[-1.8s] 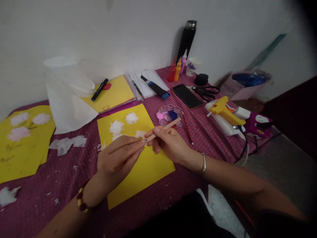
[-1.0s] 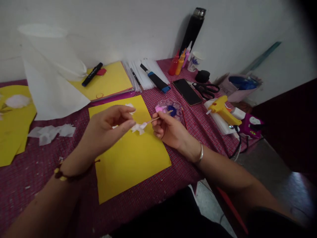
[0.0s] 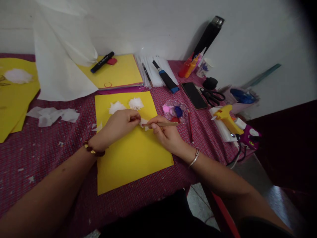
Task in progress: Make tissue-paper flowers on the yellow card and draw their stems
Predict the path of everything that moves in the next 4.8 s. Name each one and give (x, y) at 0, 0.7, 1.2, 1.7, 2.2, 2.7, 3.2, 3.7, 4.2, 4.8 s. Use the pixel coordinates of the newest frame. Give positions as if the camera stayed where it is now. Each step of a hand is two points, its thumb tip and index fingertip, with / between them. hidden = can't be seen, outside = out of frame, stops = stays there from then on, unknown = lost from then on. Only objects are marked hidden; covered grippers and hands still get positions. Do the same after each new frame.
wooden craft stick: (161, 124) (160, 124) (160, 121) (161, 120) (163, 119) (172, 121) (167, 122) (165, 121) (168, 122) (166, 121)
small white tissue piece: hidden hidden hidden (69, 116) (81, 112) (137, 132) (136, 134) (138, 133) (143, 131) (160, 106)
left hand: (137, 121)/(138, 124) (135, 114)/(135, 118) (70, 109)/(71, 112) (77, 122)/(75, 114) (79, 115)/(79, 118) (138, 131)/(134, 127) (131, 127)/(132, 123) (138, 133)/(134, 127) (142, 130)/(144, 127) (159, 118)/(166, 110)
right hand: (152, 125)/(147, 127) (153, 122)/(148, 126) (157, 118)/(156, 122) (157, 118)/(156, 122) (158, 117)/(157, 121) (164, 120)/(159, 123) (161, 121)/(155, 125) (161, 120)/(155, 123) (160, 118)/(152, 122) (167, 97)/(164, 107)

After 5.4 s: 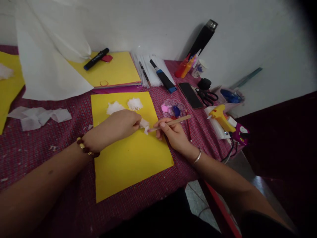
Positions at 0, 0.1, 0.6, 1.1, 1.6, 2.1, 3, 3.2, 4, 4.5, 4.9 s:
wooden craft stick: (170, 123) (170, 123) (163, 124) (169, 115) (169, 117) (170, 116) (173, 118) (174, 119) (173, 120) (173, 120) (175, 122)
small white tissue piece: hidden hidden hidden hidden hidden (63, 113) (124, 150) (133, 161) (136, 160) (136, 159) (135, 155)
left hand: (138, 127)/(134, 130) (138, 125)/(135, 129) (136, 122)/(137, 124) (103, 82)/(103, 89) (55, 120)/(55, 120) (65, 112)/(62, 117) (120, 143)/(120, 144) (121, 148)/(124, 146) (132, 161)/(134, 159) (132, 157)/(132, 161) (135, 162)/(134, 165)
right hand: (160, 123)/(155, 128) (159, 123)/(155, 128) (150, 124)/(147, 129) (164, 112)/(160, 118) (161, 114)/(157, 121) (161, 115)/(156, 122) (165, 114)/(159, 124) (167, 113)/(160, 124) (165, 115)/(158, 126) (165, 115)/(159, 126) (166, 120)/(157, 128)

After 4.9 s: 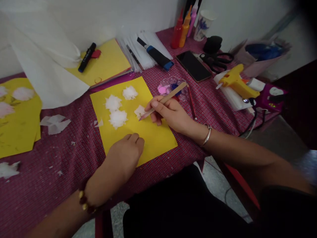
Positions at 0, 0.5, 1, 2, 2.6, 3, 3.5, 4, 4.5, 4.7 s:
wooden craft stick: (163, 101) (151, 113) (157, 111) (152, 122) (153, 115) (154, 116) (152, 119) (155, 107) (156, 98) (157, 95)
small white tissue piece: (135, 141) (130, 135) (137, 125) (127, 128) (127, 132) (124, 133) (121, 131) (135, 118) (146, 108) (148, 112)
small white tissue piece: hidden hidden (140, 154) (147, 159) stops
left hand: (139, 147)/(139, 150) (127, 132)/(127, 131) (135, 147)/(138, 145) (132, 131)/(132, 127) (122, 131)/(123, 127) (115, 130)/(125, 127) (122, 129)/(123, 128) (147, 106)/(153, 104) (146, 107)/(149, 107) (135, 117)/(141, 116)
right hand: (150, 101)/(147, 112) (133, 117)/(134, 119) (137, 123)/(143, 118) (140, 126)/(131, 130) (147, 113)/(142, 124) (145, 117)/(142, 125) (141, 128)/(136, 127) (150, 83)/(148, 95) (150, 91)/(151, 101) (151, 88)/(151, 98)

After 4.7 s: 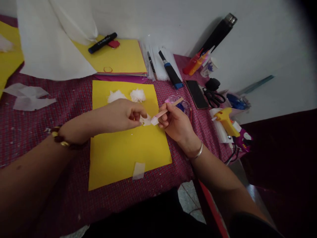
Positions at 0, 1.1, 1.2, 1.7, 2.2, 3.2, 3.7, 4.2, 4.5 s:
wooden craft stick: (169, 108) (168, 111) (168, 111) (164, 114) (171, 107) (172, 109) (172, 115) stops
small white tissue piece: (155, 121) (145, 118) (145, 119) (144, 118) hidden hidden hidden hidden hidden
small white tissue piece: hidden hidden hidden hidden hidden (92, 111) (135, 120) (133, 119) (140, 121)
left hand: (141, 122)/(145, 122) (140, 115)/(141, 118) (140, 115)/(141, 117) (142, 112)/(141, 114) (4, 75)/(6, 82) (92, 115)/(76, 117) (138, 119)/(133, 112) (133, 119)/(129, 111) (137, 119)/(135, 116)
right hand: (166, 100)/(163, 109) (157, 110)/(153, 119) (156, 111)/(152, 120) (153, 113)/(149, 121) (163, 103)/(160, 110) (163, 107)/(158, 112) (161, 115)/(154, 117) (165, 110)/(155, 114) (161, 114)/(154, 114)

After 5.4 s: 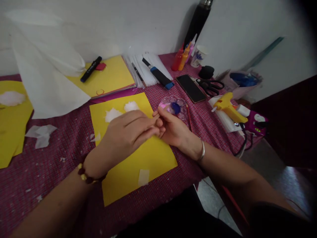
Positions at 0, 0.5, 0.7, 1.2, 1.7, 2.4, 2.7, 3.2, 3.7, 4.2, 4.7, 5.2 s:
wooden craft stick: (161, 119) (163, 114) (164, 113) (157, 124) (166, 111) (163, 116) (166, 118) (161, 125) (165, 120) (173, 117) (165, 112) (170, 107)
small white tissue piece: (144, 177) (144, 177) (144, 177) (144, 177) (144, 177) (146, 180) (137, 146) (134, 141) (137, 140) (145, 125) (146, 122) (153, 126)
small white tissue piece: (149, 135) (157, 135) (149, 133) (140, 132) hidden hidden hidden hidden hidden hidden hidden hidden
left hand: (155, 126)/(156, 123) (141, 134)/(147, 130) (141, 127)/(141, 131) (143, 123)/(139, 131) (136, 129)/(136, 125) (145, 175)/(141, 178) (139, 150)/(135, 148) (139, 143)/(136, 140) (133, 137)/(134, 135) (143, 124)/(143, 122) (143, 112)/(148, 112) (147, 133)/(144, 136)
right hand: (157, 103)/(155, 114) (156, 111)/(156, 120) (155, 112)/(154, 120) (146, 129)/(143, 135) (159, 108)/(156, 116) (155, 110)/(153, 120) (159, 115)/(154, 121) (149, 129)/(147, 132) (157, 123)/(150, 126) (160, 118)/(155, 118) (164, 103)/(160, 111) (163, 102)/(163, 110)

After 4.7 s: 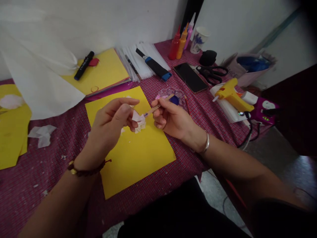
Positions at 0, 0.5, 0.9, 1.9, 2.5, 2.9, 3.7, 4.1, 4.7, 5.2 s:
wooden craft stick: (158, 106) (165, 100) (159, 106) (165, 99) (157, 108) (162, 102) (158, 109) (160, 108) (160, 115) (159, 115)
small white tissue piece: (138, 117) (149, 121) (143, 124) (143, 118) (141, 123) (140, 122) hidden hidden hidden hidden
small white tissue piece: hidden hidden hidden hidden hidden hidden (41, 134) (84, 128) (132, 129) (126, 127)
left hand: (134, 107)/(139, 107) (144, 128)/(141, 132) (137, 122)/(136, 126) (138, 124)/(137, 127) (138, 121)/(135, 125) (140, 120)/(136, 124) (54, 144)/(53, 145) (79, 126)/(79, 129) (131, 130)/(128, 126) (121, 127)/(118, 117)
right hand: (157, 96)/(154, 104) (158, 95)/(158, 104) (150, 107)/(151, 112) (156, 97)/(157, 104) (148, 111)/(148, 115) (153, 103)/(153, 108) (151, 108)/(151, 113) (151, 109)/(151, 112) (148, 118)/(147, 125) (150, 118)/(145, 120)

